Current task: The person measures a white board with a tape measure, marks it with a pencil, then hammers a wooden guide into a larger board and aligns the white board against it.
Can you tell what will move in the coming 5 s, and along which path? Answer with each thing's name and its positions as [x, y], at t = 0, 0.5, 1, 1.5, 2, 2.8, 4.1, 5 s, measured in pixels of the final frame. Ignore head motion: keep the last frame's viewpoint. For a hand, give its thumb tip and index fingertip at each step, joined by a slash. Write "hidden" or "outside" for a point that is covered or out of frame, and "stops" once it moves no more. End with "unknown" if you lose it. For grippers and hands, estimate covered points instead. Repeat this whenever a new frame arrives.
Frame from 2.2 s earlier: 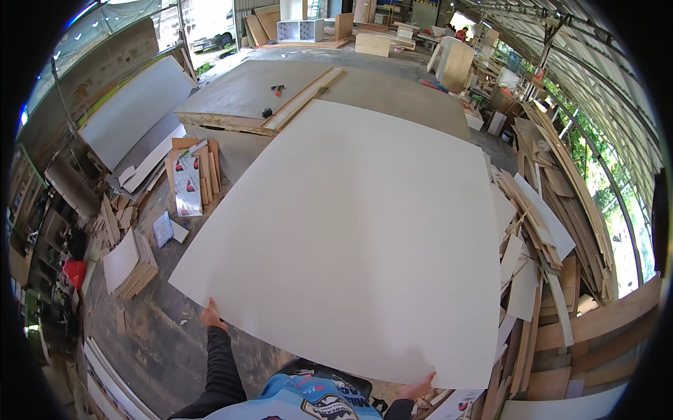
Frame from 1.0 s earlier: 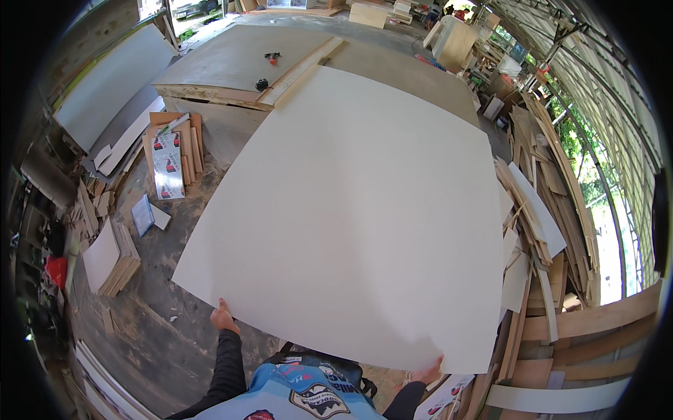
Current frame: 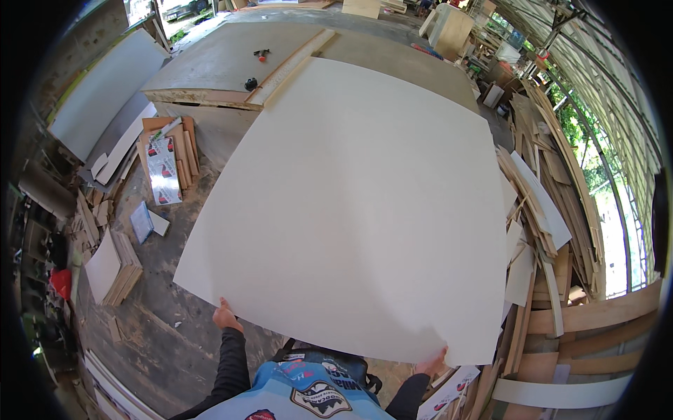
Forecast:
large white board: [354, 199] [360, 191] [366, 179] [374, 166] [377, 156] [378, 134] [380, 108] [387, 91]
left hand: [220, 296]/[229, 305] [223, 286]/[231, 294] [230, 273]/[234, 275] [259, 264]/[261, 267] [264, 247]/[263, 252] [279, 221]/[277, 229] [301, 175]/[298, 181] [315, 136]/[313, 142]
right hand: [445, 346]/[440, 342] [447, 335]/[441, 335] [450, 320]/[439, 311] [435, 295]/[442, 295] [446, 282]/[443, 279] [442, 259]/[450, 258] [451, 212]/[453, 214] [457, 180]/[451, 183]

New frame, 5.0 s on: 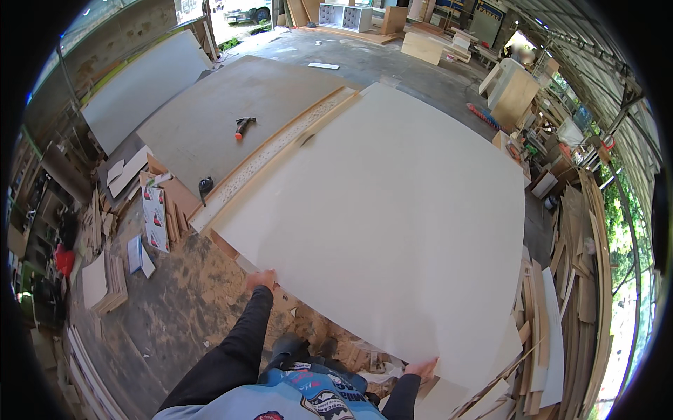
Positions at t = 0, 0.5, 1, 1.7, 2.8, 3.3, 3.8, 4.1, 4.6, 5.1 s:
large white board: [389, 215] [385, 210] [381, 204] [389, 194] [396, 181] [402, 174] [405, 167] [406, 163] [410, 158] [411, 154]
left hand: [272, 269]/[269, 275] [279, 264]/[272, 271] [272, 263]/[250, 264] [279, 250]/[256, 254] [299, 223]/[275, 230] [310, 211]/[287, 217] [317, 199]/[295, 204] [321, 195]/[300, 200] [328, 186]/[305, 191] [334, 180]/[310, 185]
right hand: [437, 355]/[431, 352] [427, 352]/[432, 354] [415, 352]/[418, 362] [418, 349]/[420, 346] [435, 314]/[440, 322] [444, 299]/[450, 308] [448, 288]/[451, 295] [451, 281]/[455, 288] [456, 269]/[459, 278] [459, 262]/[463, 268]

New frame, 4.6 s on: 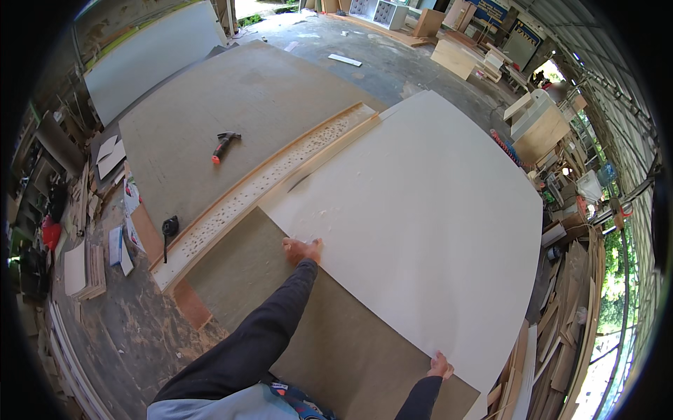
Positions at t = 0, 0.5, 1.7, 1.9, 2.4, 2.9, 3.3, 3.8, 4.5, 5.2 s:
large white board: [423, 223] [426, 218] [433, 211] [434, 212] [445, 213] [431, 232] [428, 281] [421, 298] [415, 296] [436, 298]
left hand: [318, 240]/[289, 242] [326, 233]/[296, 234] [337, 221]/[311, 222] [337, 220]/[311, 222] [340, 213]/[331, 221] [320, 250]/[315, 251] [275, 328]/[275, 331] [263, 354]/[259, 358] [253, 364]/[254, 367] [241, 278]/[240, 280]
right hand: [440, 351]/[441, 361] [446, 344]/[448, 351] [455, 333]/[458, 338] [456, 332]/[458, 336] [473, 333]/[472, 334] [464, 364]/[461, 365] outside outside outside [432, 367]/[432, 365]

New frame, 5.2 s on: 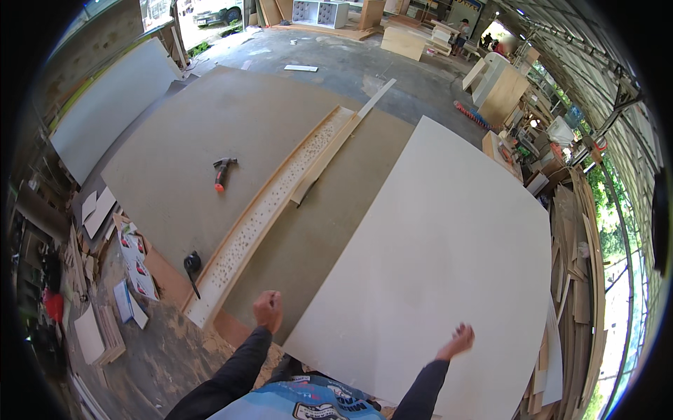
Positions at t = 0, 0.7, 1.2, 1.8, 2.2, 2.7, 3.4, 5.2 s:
thin white offcut strip: [342, 139] [345, 144] [339, 134] [478, 233] [526, 413] outside hidden hidden
left hand: [277, 294]/[276, 296] [299, 300]/[295, 300] [298, 297]/[294, 297] [291, 283]/[289, 284] [261, 297]/[259, 294] [322, 354]/[322, 350] [295, 372]/[296, 372] [205, 270]/[205, 271]
right hand: [469, 326]/[468, 325] [340, 166]/[342, 171] [340, 138]/[339, 148] [463, 283]/[457, 284] outside outside [465, 409]/[460, 409] outside

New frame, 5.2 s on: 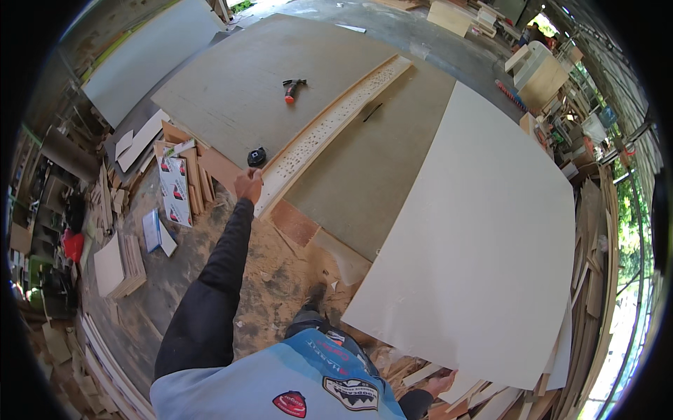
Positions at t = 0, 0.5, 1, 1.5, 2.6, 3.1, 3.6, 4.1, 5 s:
black tape measure: [257, 157] [245, 154] [222, 183] [229, 286] [392, 349] [351, 310] [380, 323] [321, 295] [330, 302]
left hand: [260, 170]/[258, 174] [248, 160]/[241, 150] [227, 182]/[225, 181] [217, 279]/[221, 273] [379, 353]/[386, 338] [346, 309]/[342, 305] [376, 321]/[371, 314] [318, 294]/[313, 289] [328, 305]/[325, 302]
right hand: [459, 369]/[457, 364] [374, 339]/[371, 339] [432, 311]/[454, 307] [301, 337]/[301, 313] [388, 345]/[393, 346] [492, 372]/[489, 373] [451, 347]/[444, 348] [484, 363]/[479, 367] [484, 367]/[476, 370]

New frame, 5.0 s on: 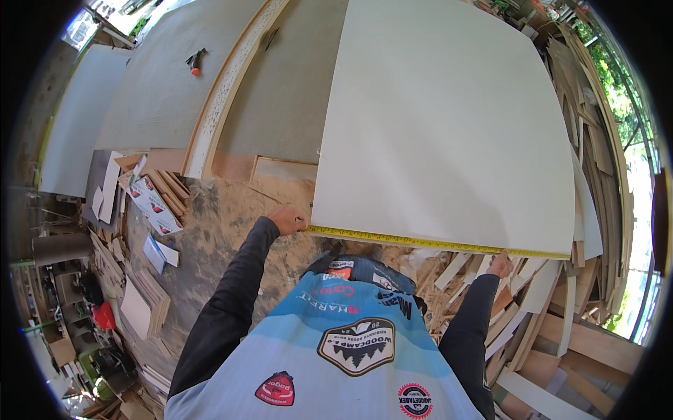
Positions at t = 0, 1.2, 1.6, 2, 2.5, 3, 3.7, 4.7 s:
large white board: [447, 126] [447, 126] [447, 126] [447, 126] [447, 126] [447, 126] [453, 105] [426, 191]
black tape measure: [299, 222] [319, 214] [248, 200] [165, 172] [193, 123] stops
left hand: [305, 227]/[303, 227] [331, 221]/[330, 220] [258, 192]/[264, 192] [168, 167]/[171, 169] [203, 121]/[194, 122] [199, 142]/[185, 146] [318, 209]/[312, 205] [334, 309]/[346, 297]
right hand: [507, 249]/[500, 254] [480, 203]/[478, 199] [322, 201]/[322, 201] [384, 213]/[384, 215] [422, 265]/[422, 266] [438, 275]/[437, 276] [514, 242]/[510, 240] [457, 337]/[454, 332]

